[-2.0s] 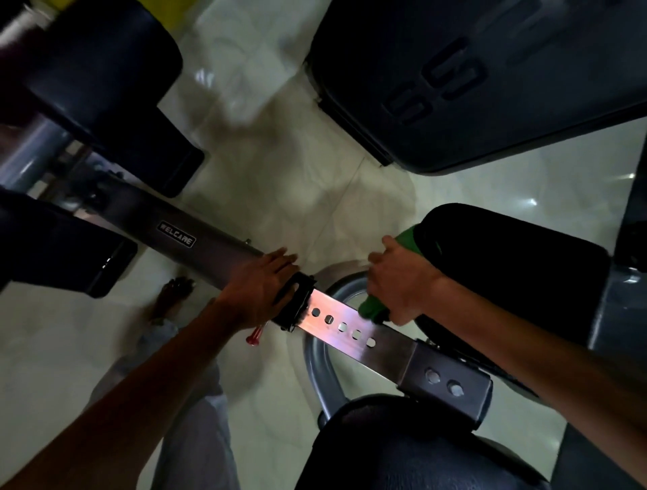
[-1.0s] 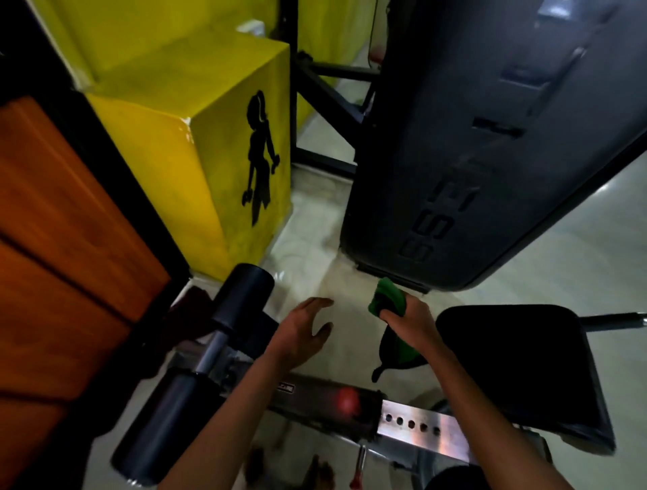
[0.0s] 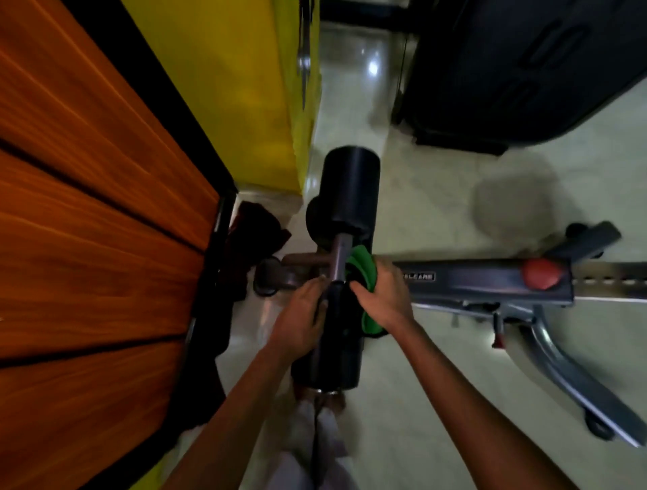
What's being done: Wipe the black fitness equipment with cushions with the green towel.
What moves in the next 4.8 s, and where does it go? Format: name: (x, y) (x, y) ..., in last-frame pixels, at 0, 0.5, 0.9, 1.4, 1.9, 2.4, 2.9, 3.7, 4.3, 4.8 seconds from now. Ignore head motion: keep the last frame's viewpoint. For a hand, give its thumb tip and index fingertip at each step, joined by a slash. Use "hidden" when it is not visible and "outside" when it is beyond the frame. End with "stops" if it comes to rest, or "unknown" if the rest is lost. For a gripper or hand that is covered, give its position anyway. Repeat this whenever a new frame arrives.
green and black towel: (364, 283) (339, 385) (364, 296) (359, 320) (331, 299) (353, 349) (339, 292) (351, 364) (338, 355) (331, 300)
left hand: (326, 300)/(325, 285) (322, 311)/(324, 285) (315, 312)/(317, 288) (326, 315)/(327, 290) (301, 313)/(301, 291) (331, 311)/(332, 285) (306, 309)/(307, 286) (323, 305)/(318, 280) (322, 314)/(318, 291) (312, 312)/(312, 288)
right hand: (347, 284)/(362, 265) (325, 396)/(352, 362) (354, 290)/(365, 277) (345, 325)/(368, 300) (319, 311)/(332, 275) (342, 359)/(364, 328) (330, 299)/(348, 268) (344, 368)/(364, 339) (326, 367)/(349, 330) (319, 319)/(335, 287)

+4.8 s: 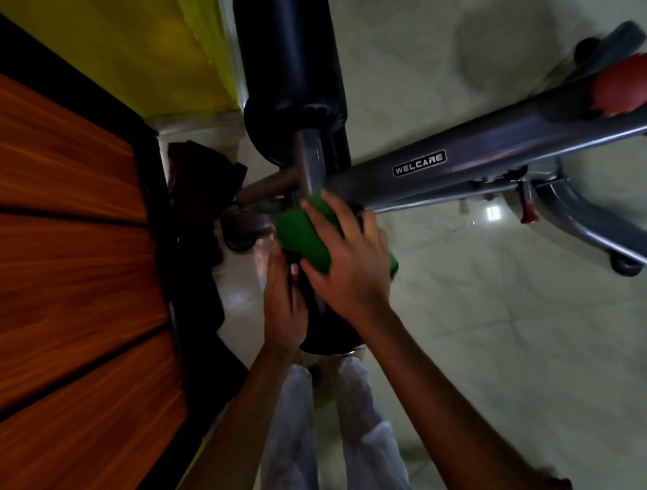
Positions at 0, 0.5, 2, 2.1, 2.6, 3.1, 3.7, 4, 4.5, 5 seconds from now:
green and black towel: (315, 236) (403, 301) (367, 285) (358, 234) (376, 321) (363, 297) (343, 319) (349, 257) (307, 60) outside
left hand: (295, 261)/(283, 229) (327, 255)/(308, 221) (317, 262)/(306, 225) (312, 263)/(298, 226) (326, 247)/(314, 213) (296, 253)/(280, 221) (288, 254)/(274, 222) (291, 218)/(278, 187) (264, 53)/(255, 25) (265, 23)/outside
right hand: (307, 269)/(315, 216) (395, 301)/(410, 263) (358, 284)/(378, 245) (342, 243)/(367, 205) (370, 329)/(386, 286) (349, 313)/(370, 260) (327, 340)/(323, 288) (341, 270)/(344, 214) (296, 70)/(316, 21) outside

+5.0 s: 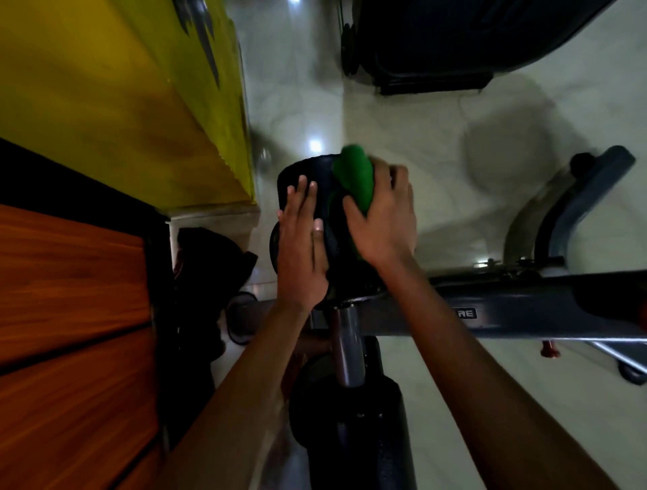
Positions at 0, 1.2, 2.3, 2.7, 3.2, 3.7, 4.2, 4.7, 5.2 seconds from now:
green and black towel: (357, 186) (367, 233) (378, 286) (329, 137) (378, 279) (334, 155) (367, 289) (335, 232) (345, 242)
left hand: (315, 217)/(309, 186) (313, 210)/(299, 185) (332, 209)/(323, 176) (296, 220)/(287, 189) (335, 203)/(324, 170) (304, 216)/(296, 185) (316, 206)/(307, 175) (305, 214)/(294, 183) (305, 212)/(296, 182)
right hand: (345, 185)/(367, 151) (354, 232)/(372, 192) (368, 290)/(383, 242) (322, 146)/(336, 112) (371, 290)/(384, 240) (326, 164)/(344, 127) (362, 304)/(372, 254) (327, 246)/(342, 199) (337, 267)/(349, 215)

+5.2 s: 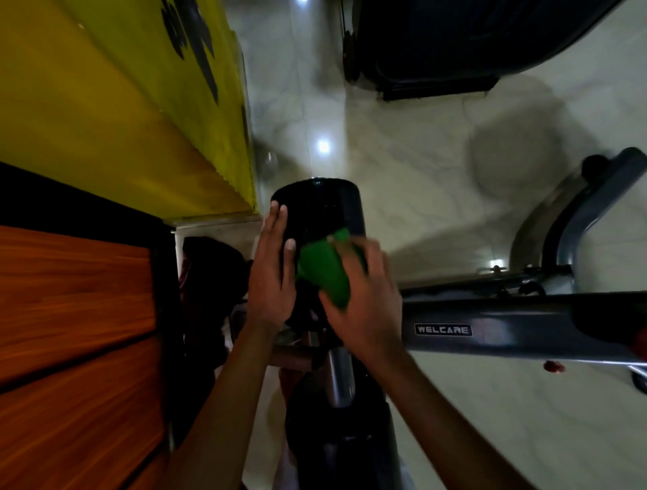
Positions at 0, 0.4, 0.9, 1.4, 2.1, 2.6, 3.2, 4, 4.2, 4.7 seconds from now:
green and black towel: (330, 269) (370, 302) (307, 163) (339, 293) (284, 169) (348, 311) (324, 168) (325, 158) (338, 179) (368, 284)
left hand: (292, 238)/(284, 207) (324, 236)/(311, 202) (296, 239)/(283, 210) (282, 241)/(273, 211) (289, 246)/(279, 218) (286, 238)/(276, 208) (284, 243)/(279, 212) (293, 233)/(284, 203) (292, 233)/(284, 202) (305, 262)/(304, 228)
right hand: (322, 293)/(334, 242) (354, 304)/(372, 270) (293, 171)/(316, 138) (329, 311)/(351, 264) (275, 175)/(290, 140) (339, 327)/(359, 280) (316, 190)/(336, 155) (320, 166)/(340, 143) (329, 191)/(350, 164) (358, 280)/(384, 252)

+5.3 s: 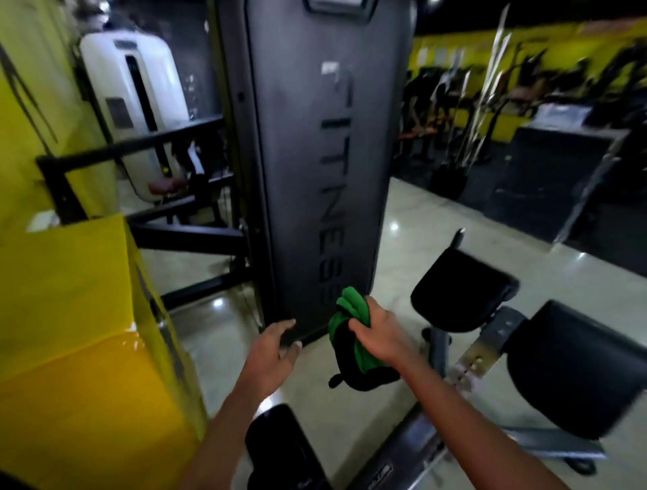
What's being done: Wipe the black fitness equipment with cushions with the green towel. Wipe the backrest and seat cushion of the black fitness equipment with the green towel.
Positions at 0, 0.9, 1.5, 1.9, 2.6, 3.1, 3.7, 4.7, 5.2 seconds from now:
green and black towel: (356, 338) outside outside outside hidden hidden hidden hidden hidden
left hand: (297, 340)/(294, 317) outside outside outside outside unknown
right hand: (350, 318)/(356, 305) outside outside outside unknown

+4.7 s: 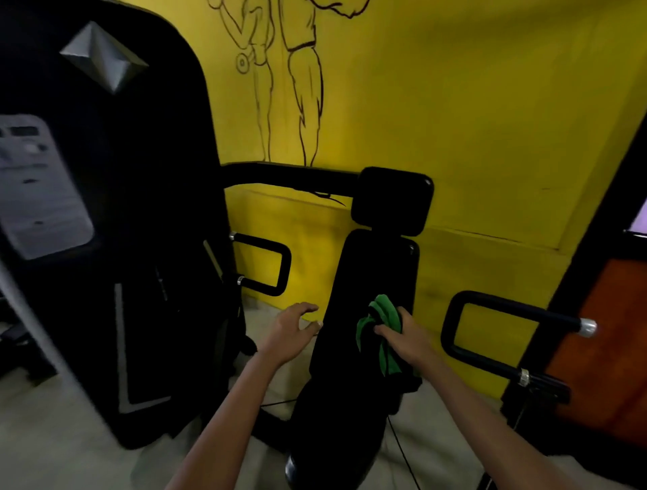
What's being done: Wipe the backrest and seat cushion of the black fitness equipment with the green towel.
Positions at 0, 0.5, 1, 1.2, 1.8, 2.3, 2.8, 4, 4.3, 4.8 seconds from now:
green and black towel: (385, 338) (374, 356) (372, 342) (380, 346) (383, 357) (392, 371) (376, 397) (354, 431) (374, 401) (372, 389)
left hand: (316, 322)/(316, 306) (304, 328)/(309, 318) (311, 325)/(314, 315) (317, 331)/(318, 323) (321, 347)/(319, 337) (333, 355)/(334, 346) (324, 372)/(326, 364) (327, 406)/(324, 398) stops
right hand: (378, 326)/(383, 309) (368, 341)/(375, 331) (366, 329)/(374, 321) (373, 332)/(379, 323) (375, 344)/(380, 338) (388, 355)/(394, 352) (371, 383)/(379, 386) (346, 431)/(361, 413) (367, 407)/(381, 394) (368, 394)/(379, 382)

